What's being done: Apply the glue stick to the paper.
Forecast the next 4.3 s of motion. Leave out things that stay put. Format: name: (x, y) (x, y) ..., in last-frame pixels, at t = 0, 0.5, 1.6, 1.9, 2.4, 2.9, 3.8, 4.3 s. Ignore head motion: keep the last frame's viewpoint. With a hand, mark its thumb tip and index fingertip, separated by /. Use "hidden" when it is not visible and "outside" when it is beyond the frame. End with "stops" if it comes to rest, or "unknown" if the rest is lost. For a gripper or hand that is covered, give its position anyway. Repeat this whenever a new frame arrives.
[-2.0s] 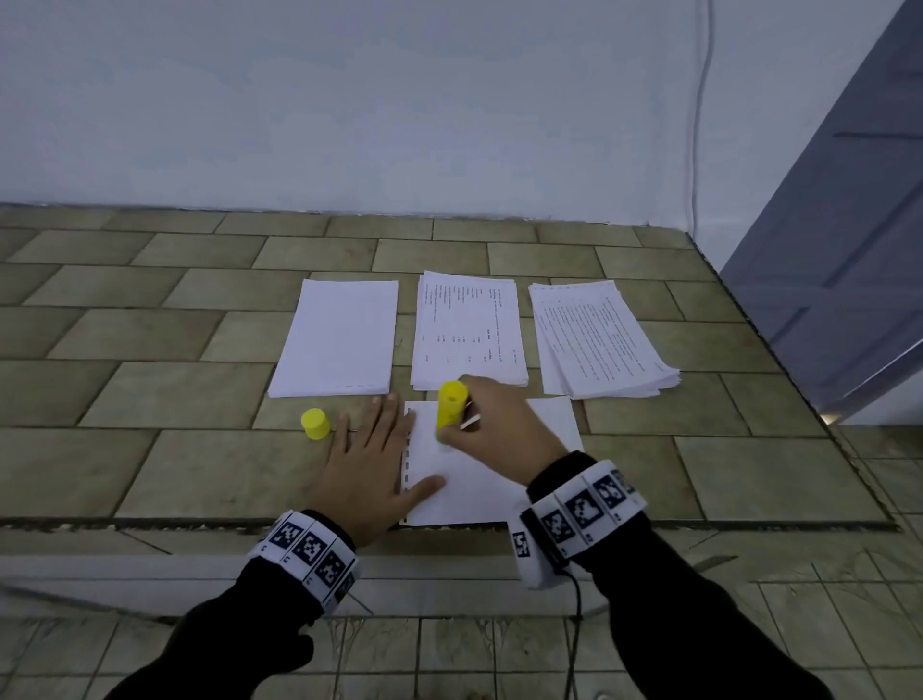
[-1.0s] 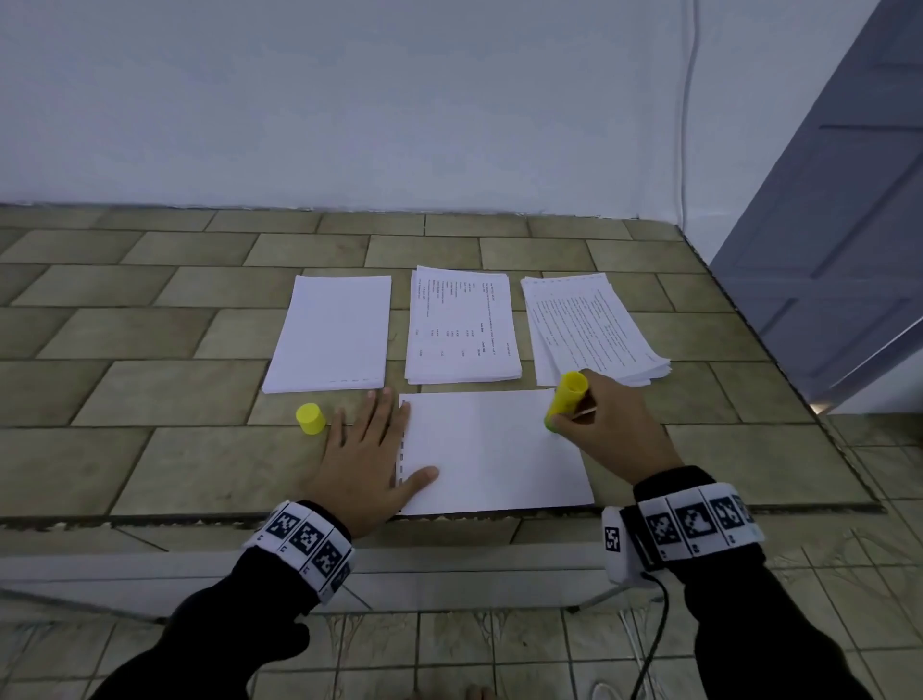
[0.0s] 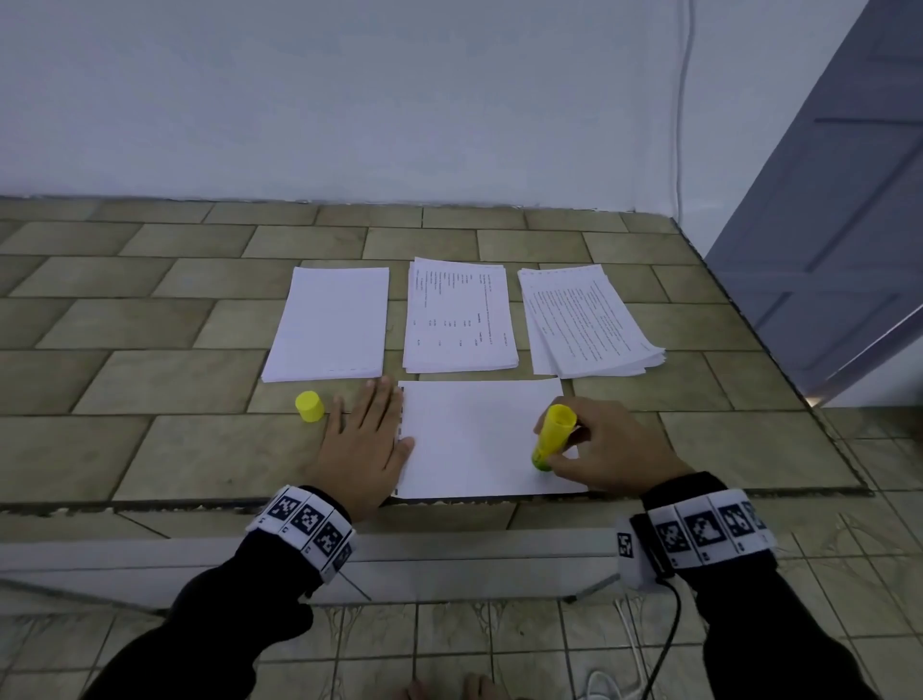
yellow glue stick: (552, 434) (503, 428) (467, 385) (488, 438) (481, 359) (557, 421) (575, 359) (638, 351)
right hand: (544, 458)/(545, 446) (487, 452)/(494, 443) (460, 411)/(467, 399) (481, 464)/(477, 445) (478, 385)/(485, 372) (545, 450)/(541, 424) (564, 375)/(574, 346) (626, 365)/(647, 352)

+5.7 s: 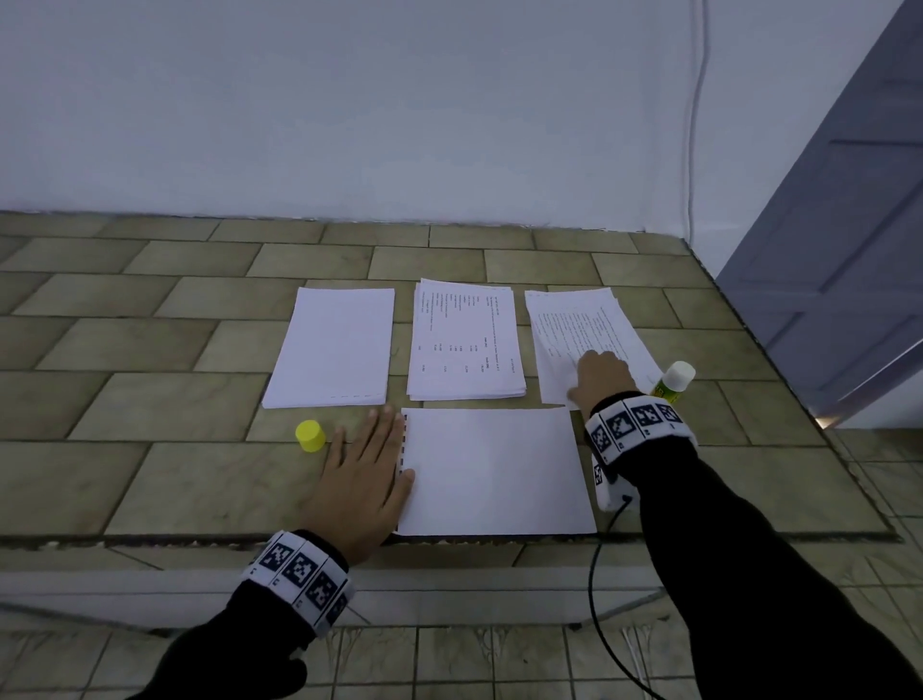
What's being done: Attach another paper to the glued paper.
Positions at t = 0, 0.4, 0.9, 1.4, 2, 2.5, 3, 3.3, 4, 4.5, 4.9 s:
sheet printed with paragraphs: (587, 335) (513, 339) (478, 425) (495, 446) (495, 471) (495, 470) (496, 470) (496, 469) (489, 472) stops
left hand: (407, 466)/(395, 413) (387, 440)/(384, 403) (404, 429)/(410, 388) (412, 438)/(425, 424) (420, 466)/(425, 457) (420, 466)/(422, 457) (421, 469)/(421, 458) (420, 473)/(419, 461) (437, 448)/(420, 404) (433, 451)/(418, 418) (433, 451)/(418, 404)
right hand: (574, 386)/(586, 370) (544, 390)/(549, 359) (539, 463)/(528, 426) (569, 451)/(568, 428) (565, 482)/(562, 444) (566, 483)/(562, 446) (566, 484)/(562, 445) (567, 485)/(562, 445) (557, 463)/(555, 433) (452, 475)/(463, 418) (508, 457)/(529, 417)

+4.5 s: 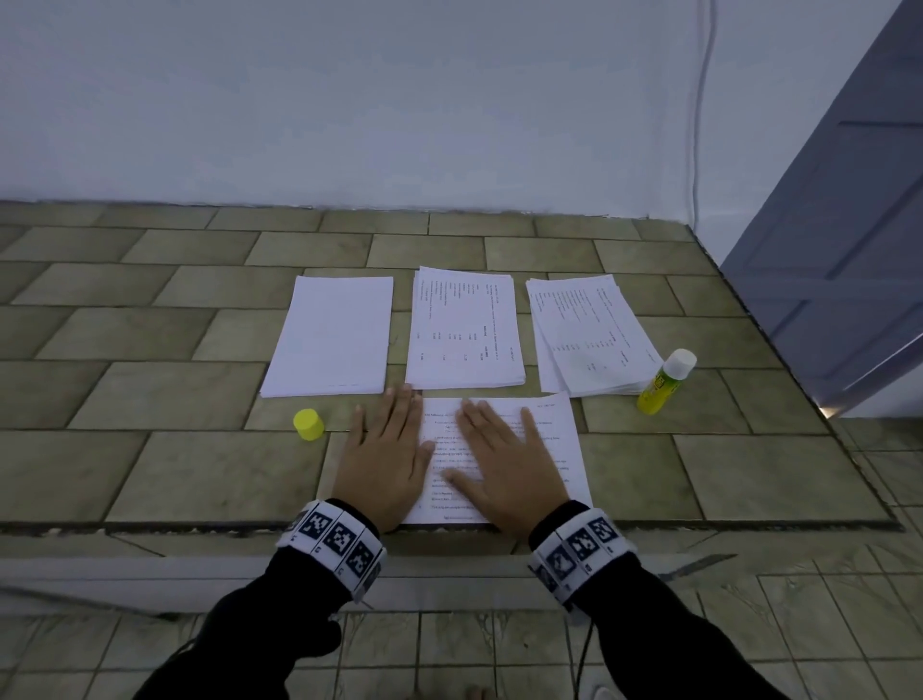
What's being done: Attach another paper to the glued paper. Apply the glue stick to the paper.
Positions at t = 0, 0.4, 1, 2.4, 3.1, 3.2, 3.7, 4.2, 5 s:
sheet printed with paragraphs: (490, 459) (490, 459) (490, 459) (490, 459) (495, 409) (491, 372) (468, 334) (464, 329) (463, 322)
left hand: (431, 440)/(417, 407) (431, 439)/(417, 393) (418, 440)/(403, 411) (433, 442)/(401, 396) (432, 445)/(400, 392) (432, 445)/(402, 394) (432, 449)/(406, 394) (432, 446)/(408, 396) (359, 349)/(324, 336)
right hand: (450, 464)/(462, 407) (506, 445)/(528, 405) (522, 454)/(534, 400) (541, 422)/(535, 399) (572, 352)/(564, 352) (575, 339)/(571, 334) (526, 344)/(527, 342) (513, 362)/(519, 359) (643, 325)/(684, 291)

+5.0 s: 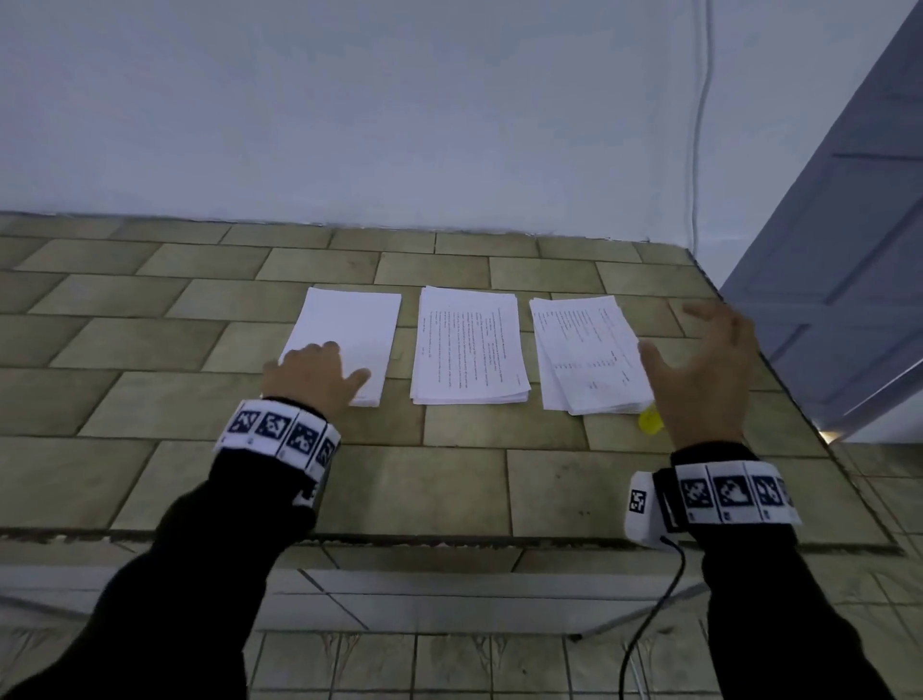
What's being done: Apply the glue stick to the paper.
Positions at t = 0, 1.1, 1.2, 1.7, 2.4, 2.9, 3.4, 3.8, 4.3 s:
yellow glue stick: (650, 420) (637, 393) (635, 390) (565, 388) (448, 381) (445, 380) (574, 383) (454, 410) (483, 418)
blank white sheet: (343, 332) (505, 401) (501, 430) (494, 465) (478, 471) stops
left hand: (366, 364)/(332, 350) (446, 449)/(457, 408) (442, 471)/(459, 432) (434, 476)/(439, 428) (441, 462)/(408, 414) (444, 464)/(407, 413) (435, 462)/(408, 412) (441, 469)/(407, 411) (441, 471)/(407, 411)
right hand: (643, 345)/(683, 313) (623, 397)/(640, 375) (623, 393)/(638, 372) (560, 398)/(565, 381) (433, 403)/(450, 388) (434, 399)/(448, 387) (565, 394)/(580, 393) (441, 432)/(455, 426) (478, 431)/(492, 430)

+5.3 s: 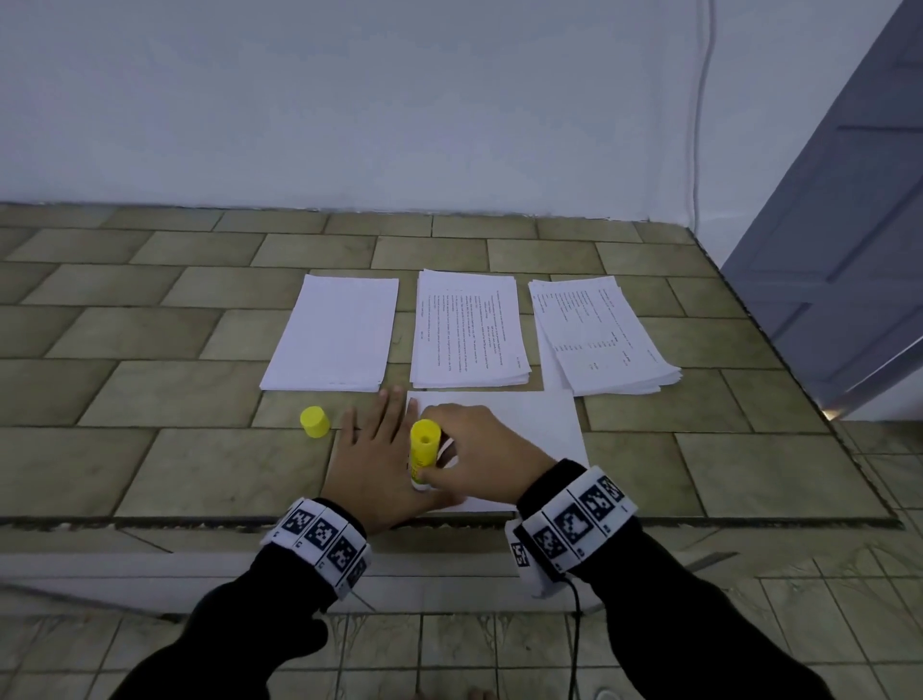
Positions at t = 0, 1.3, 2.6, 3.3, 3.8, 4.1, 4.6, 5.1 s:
yellow glue stick: (424, 449) (445, 450) (500, 466) (529, 407) (568, 451) (563, 389) (586, 406) (674, 382)
right hand: (418, 471)/(423, 447) (437, 469)/(437, 443) (490, 483)/(487, 459) (523, 426)/(528, 409) (552, 465)/(545, 445) (552, 408)/(553, 394) (590, 407)/(591, 387) (662, 392)/(684, 373)

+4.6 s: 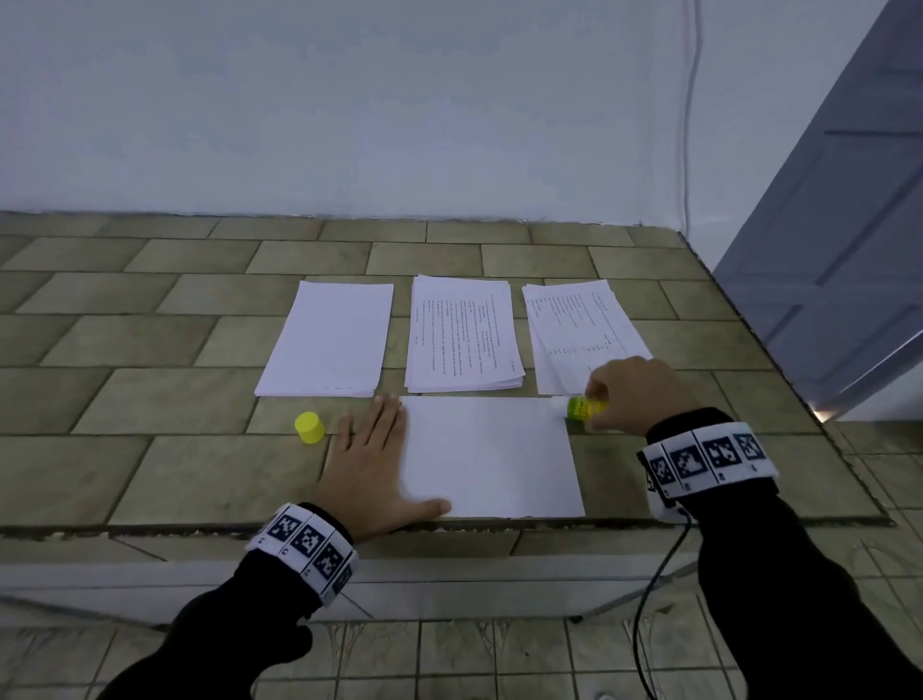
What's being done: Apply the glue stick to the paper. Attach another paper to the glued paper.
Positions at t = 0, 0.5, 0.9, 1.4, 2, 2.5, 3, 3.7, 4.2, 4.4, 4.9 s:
yellow glue stick: (578, 408) (665, 384) (672, 382) stops
sheet printed with a table: (588, 331) (588, 331) (588, 331) (587, 329) (525, 349) (481, 424) (484, 435) (484, 454) stops
left hand: (447, 500)/(400, 401) (448, 499)/(400, 402) (443, 487)/(399, 401) (440, 483)/(398, 400) (404, 410)/(387, 370) (402, 423)/(417, 398) (403, 425)/(412, 410) (406, 457)/(414, 434) (406, 464)/(415, 438) stops
right hand: (583, 410)/(584, 390) (655, 394)/(676, 374) (645, 412)/(663, 425) (565, 382)/(585, 375) (553, 374)/(559, 351) (553, 448)/(546, 407) (568, 446)/(555, 427) (561, 472)/(556, 443) stops

